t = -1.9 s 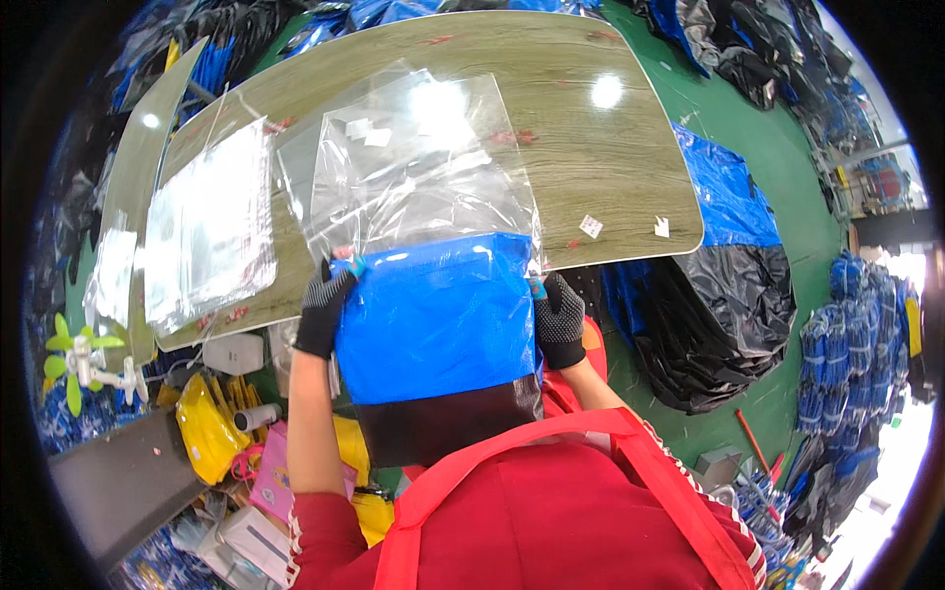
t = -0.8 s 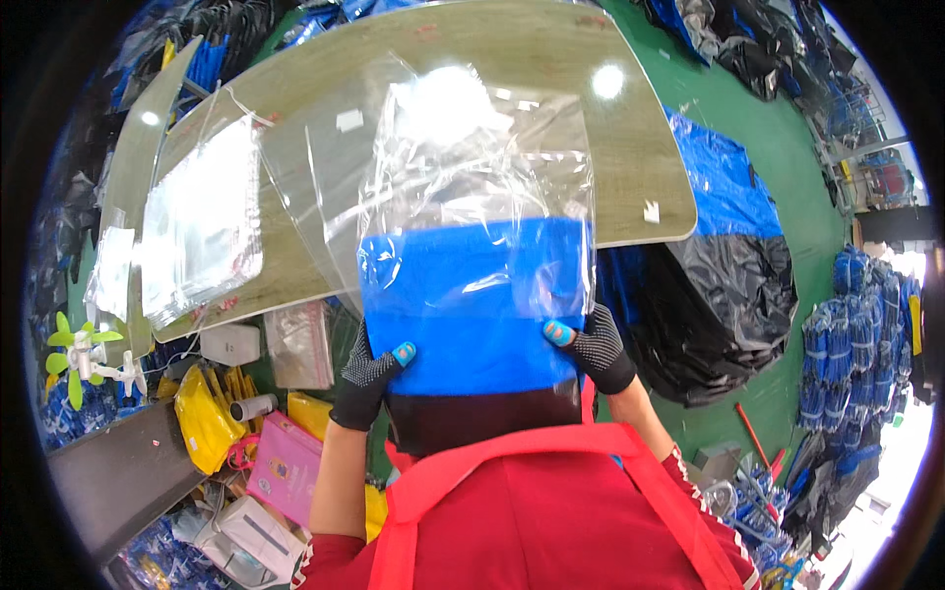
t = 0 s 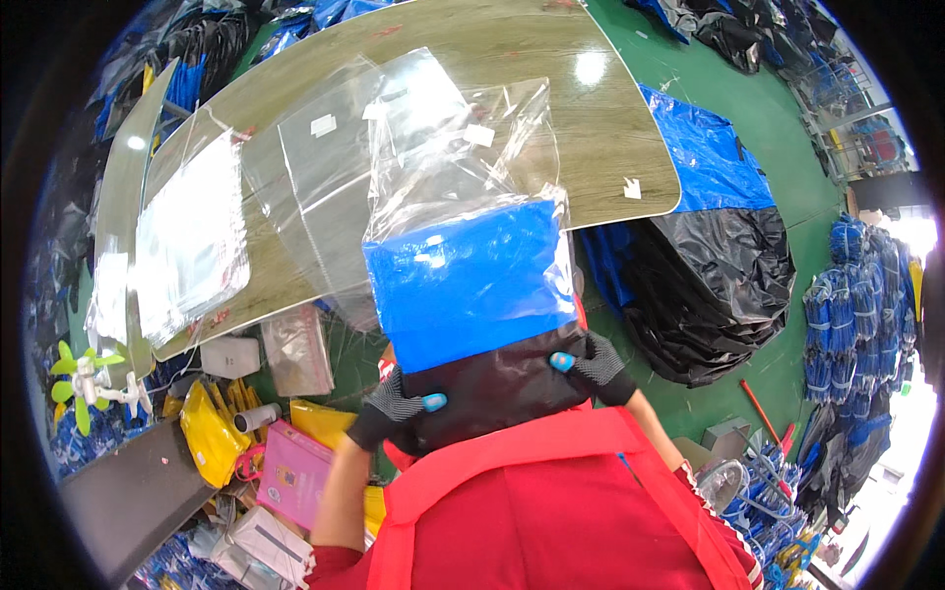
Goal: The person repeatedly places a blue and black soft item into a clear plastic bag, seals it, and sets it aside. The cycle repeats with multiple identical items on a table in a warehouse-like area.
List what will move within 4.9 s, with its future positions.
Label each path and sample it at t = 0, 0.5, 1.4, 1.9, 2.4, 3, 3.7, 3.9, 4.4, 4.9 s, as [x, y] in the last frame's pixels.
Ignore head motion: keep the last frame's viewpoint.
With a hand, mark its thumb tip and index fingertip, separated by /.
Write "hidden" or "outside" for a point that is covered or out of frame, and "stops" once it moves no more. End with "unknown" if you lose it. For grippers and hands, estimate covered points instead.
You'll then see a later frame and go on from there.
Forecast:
folded blue and black cover: [477, 322] [506, 329] [477, 341] [495, 338] [482, 336] [465, 337] [437, 249] [446, 184] [579, 218] [634, 45]
clear plastic bag: [467, 199] [504, 237] [477, 266] [485, 262] [478, 273] [456, 286] [426, 222] [413, 157] [569, 214] [608, 10]
left hand: [424, 378]/[421, 350] [442, 383]/[429, 343] [387, 398]/[398, 348] [411, 372]/[395, 318] [370, 327]/[385, 311] [398, 342]/[400, 307] [368, 339]/[363, 306] [435, 324]/[431, 302] [505, 246]/[580, 178] [522, 138]/[346, 73]
right hand: [553, 357]/[552, 333] [595, 325]/[582, 293] [550, 417]/[544, 355] [559, 347]/[554, 304] [558, 338]/[554, 302] [541, 329]/[533, 291] [585, 320]/[553, 267] [551, 294]/[582, 213] [624, 338]/[668, 168] [706, 171]/[692, 141]

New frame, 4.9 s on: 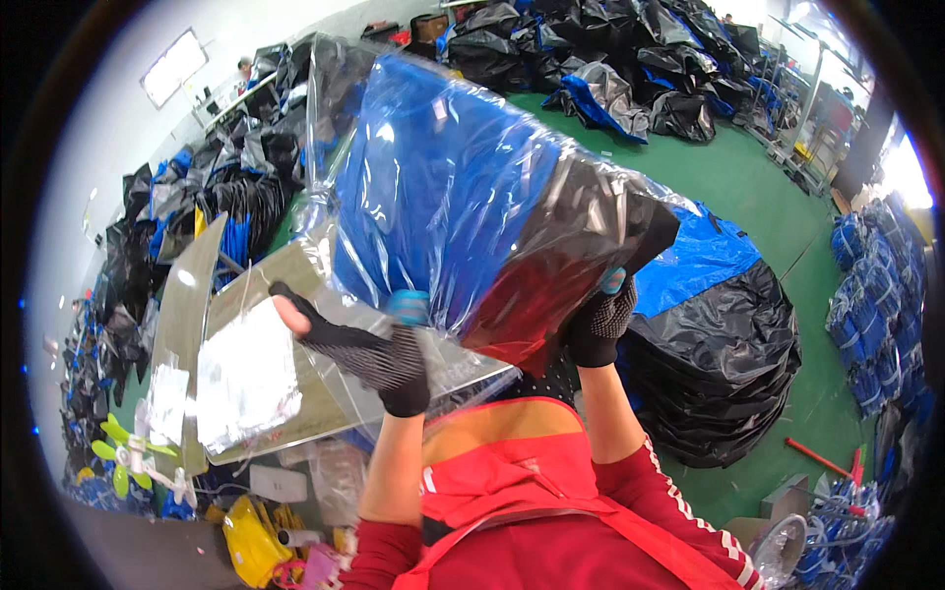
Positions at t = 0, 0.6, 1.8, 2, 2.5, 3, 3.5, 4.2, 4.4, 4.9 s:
folded blue and black cover: [487, 214] [465, 172] [431, 207] [412, 283] [468, 415] [465, 421] [460, 416] [462, 408] [462, 410] [472, 413]
clear plastic bag: [465, 199] [451, 155] [424, 179] [409, 237] [461, 394] [456, 397] [452, 396] [462, 408] [462, 410] [471, 406]
left hand: [422, 297]/[341, 278] [491, 330]/[476, 303] [288, 191]/[305, 181] [205, 253]/[241, 251] [379, 346]/[389, 344] [371, 329]/[381, 328] [369, 328]/[378, 324] [364, 395]/[374, 385] [346, 380]/[356, 360] [378, 378]/[376, 368]
right hand: [591, 269]/[587, 250] [519, 285]/[509, 263] [561, 137]/[556, 117] [611, 152]/[605, 142] [516, 294]/[502, 309] [490, 284]/[495, 263] [428, 260]/[431, 252] [543, 349]/[525, 340] [528, 341]/[513, 325] [650, 329]/[661, 309]

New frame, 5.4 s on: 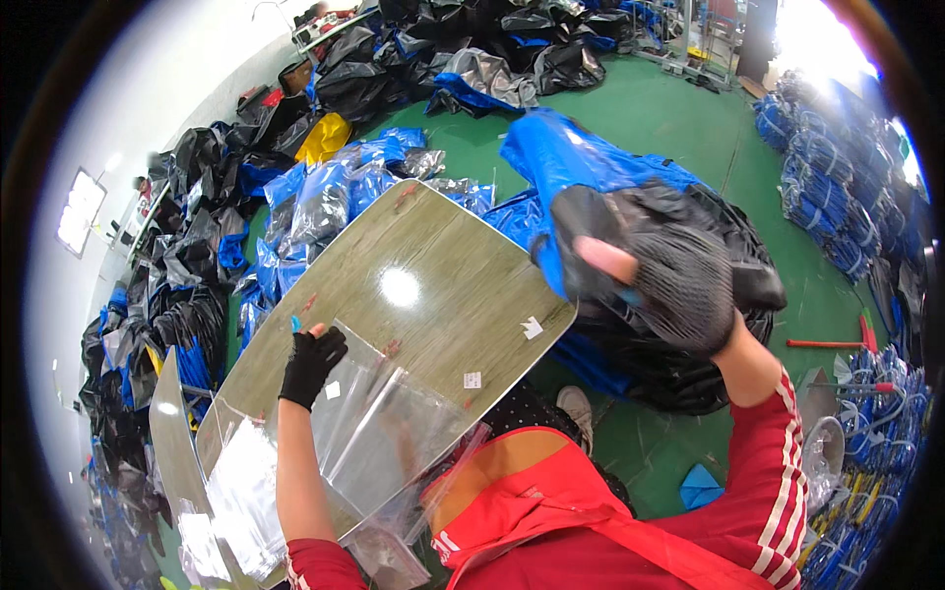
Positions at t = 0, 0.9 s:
unfolded blue and black cover: [620, 221] [640, 427]
left hand: [296, 330]/[329, 327] [444, 202]/[431, 173]
right hand: [604, 294]/[585, 278] outside

